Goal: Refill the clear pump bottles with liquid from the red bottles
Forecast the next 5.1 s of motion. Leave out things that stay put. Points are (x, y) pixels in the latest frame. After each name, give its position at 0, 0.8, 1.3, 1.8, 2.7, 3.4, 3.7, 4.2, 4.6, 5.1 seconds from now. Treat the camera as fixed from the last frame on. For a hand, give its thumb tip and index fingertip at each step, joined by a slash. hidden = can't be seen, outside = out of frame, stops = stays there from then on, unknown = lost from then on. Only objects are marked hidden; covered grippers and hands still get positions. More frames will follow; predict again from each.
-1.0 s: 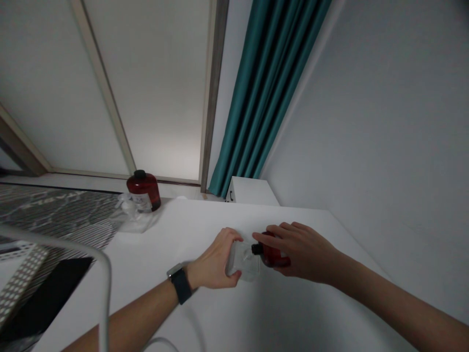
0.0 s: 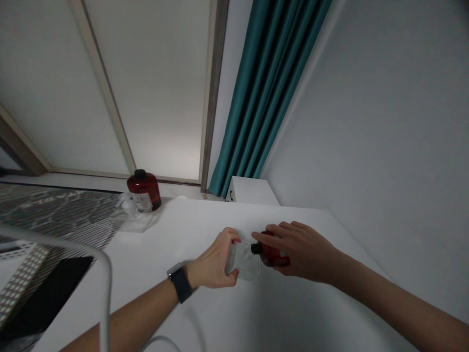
left hand: (232, 272)/(241, 246) (230, 273)/(242, 245) (226, 268)/(241, 245) (226, 266)/(240, 246) (225, 266)/(240, 246) (237, 258)/(242, 247) (236, 251)/(242, 247) (239, 249)/(243, 241) (247, 272)/(246, 241) (247, 277)/(247, 244)

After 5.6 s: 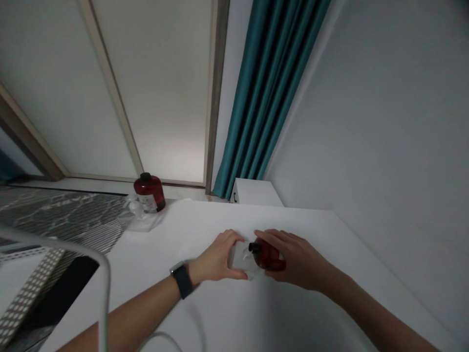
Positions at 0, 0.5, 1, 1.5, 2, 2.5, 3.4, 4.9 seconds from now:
red bottle: (269, 255) (280, 269) (274, 265) (235, 233) stops
clear square bottle: (243, 258) (243, 261) (222, 271) (216, 270) (216, 269) (217, 273) (217, 270) (219, 269)
white pump head: hidden hidden hidden (282, 246) (282, 246) (282, 246) (282, 246) (286, 236)
left hand: (247, 281)/(245, 244) (242, 277)/(243, 248) (219, 285)/(223, 256) (212, 283)/(214, 254) (212, 282)/(215, 251) (214, 286)/(216, 251) (212, 287)/(213, 259) (212, 281)/(215, 257)
right hand: (273, 268)/(255, 235) (277, 276)/(277, 236) (279, 265)/(277, 233) (232, 236)/(241, 208) (242, 238)/(249, 212) (234, 278)/(222, 262) (227, 281)/(230, 276) (281, 236)/(284, 230)

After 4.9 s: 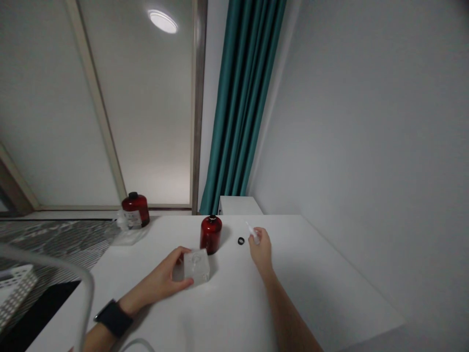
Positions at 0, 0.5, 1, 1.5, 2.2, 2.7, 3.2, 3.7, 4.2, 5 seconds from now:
white pump head: (254, 234) (243, 235) (225, 250) (204, 246) (198, 254) (196, 256) stops
left hand: (190, 278)/(194, 258) (190, 280)/(193, 259) (190, 281)/(192, 260) (190, 284)/(192, 260) (192, 283)/(194, 257) (188, 282)/(193, 245) (189, 281)/(201, 250) stops
right hand: (251, 236)/(254, 231) (246, 234)/(241, 241) (233, 242)/(228, 245) (205, 240)/(203, 245) (198, 253)/(197, 240) (202, 266)/(201, 240) (201, 265)/(201, 239) (203, 266)/(202, 238) (205, 268)/(201, 239) (202, 266)/(200, 239)

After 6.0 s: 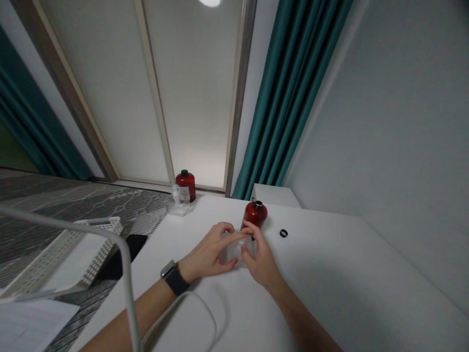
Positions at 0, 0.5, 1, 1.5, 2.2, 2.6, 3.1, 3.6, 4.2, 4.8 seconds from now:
left hand: (233, 259)/(247, 234) (233, 259)/(248, 233) (233, 259)/(246, 230) (232, 259)/(235, 221) (236, 259)/(236, 235) (236, 260)/(237, 237) (236, 260)/(236, 238) (235, 258)/(234, 243) (238, 263)/(240, 236) (240, 262)/(239, 238)
right hand: (244, 247)/(243, 223) (241, 246)/(242, 223) (241, 244)/(243, 223) (241, 244)/(242, 227) (238, 248)/(238, 230) (235, 237)/(237, 235) (235, 238)/(237, 234) (247, 240)/(241, 230) (246, 244)/(240, 233) (246, 246)/(240, 240)

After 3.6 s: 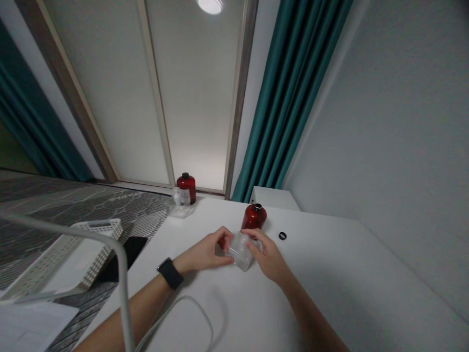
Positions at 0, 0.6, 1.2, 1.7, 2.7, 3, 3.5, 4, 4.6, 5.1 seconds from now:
clear square bottle: (243, 250) (243, 253) (241, 252) (242, 253) (302, 250) (313, 240) (298, 216) (294, 214) (289, 212) (289, 211)
white pump head: (245, 240) (244, 244) (243, 242) (243, 244) (309, 244) (320, 234) (303, 209) (298, 207) (293, 204) (293, 203)
left hand: (234, 260)/(234, 245) (237, 265)/(240, 239) (239, 264)/(239, 241) (234, 267)/(235, 244) (299, 261)/(299, 238) (301, 261)/(305, 245) (301, 270)/(301, 256) stops
right hand: (246, 242)/(240, 232) (246, 246)/(240, 235) (245, 248)/(240, 242) (244, 270)/(242, 240) (303, 265)/(304, 237) (315, 250)/(315, 229) (300, 221)/(299, 208) unknown

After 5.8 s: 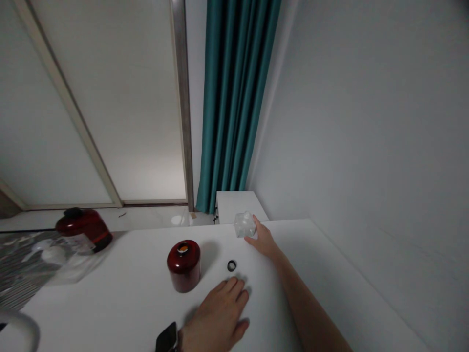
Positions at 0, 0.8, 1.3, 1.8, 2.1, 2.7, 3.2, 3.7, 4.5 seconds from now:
red bottle: (184, 266) (184, 266) (184, 266) (184, 266) (184, 266) (187, 266) (181, 275) (166, 302) (175, 323)
black bottle cap: (232, 265) (232, 265) (232, 265) (232, 265) (232, 265) (232, 265) (230, 268) (217, 268) (179, 307)
left hand: (247, 324)/(252, 298) (248, 323)/(251, 296) (248, 324)/(251, 297) (248, 325)/(251, 302) (244, 324)/(246, 310) (191, 276)/(175, 236) (181, 291)/(172, 248) (160, 329)/(152, 275) outside/(160, 308)
right hand: (247, 237)/(252, 215) (251, 237)/(250, 218) (250, 237)/(250, 218) (254, 239)/(260, 219) (251, 257)/(246, 243) (229, 269)/(229, 249) (231, 269)/(227, 259) (217, 267)/(212, 261) (188, 304)/(186, 292)

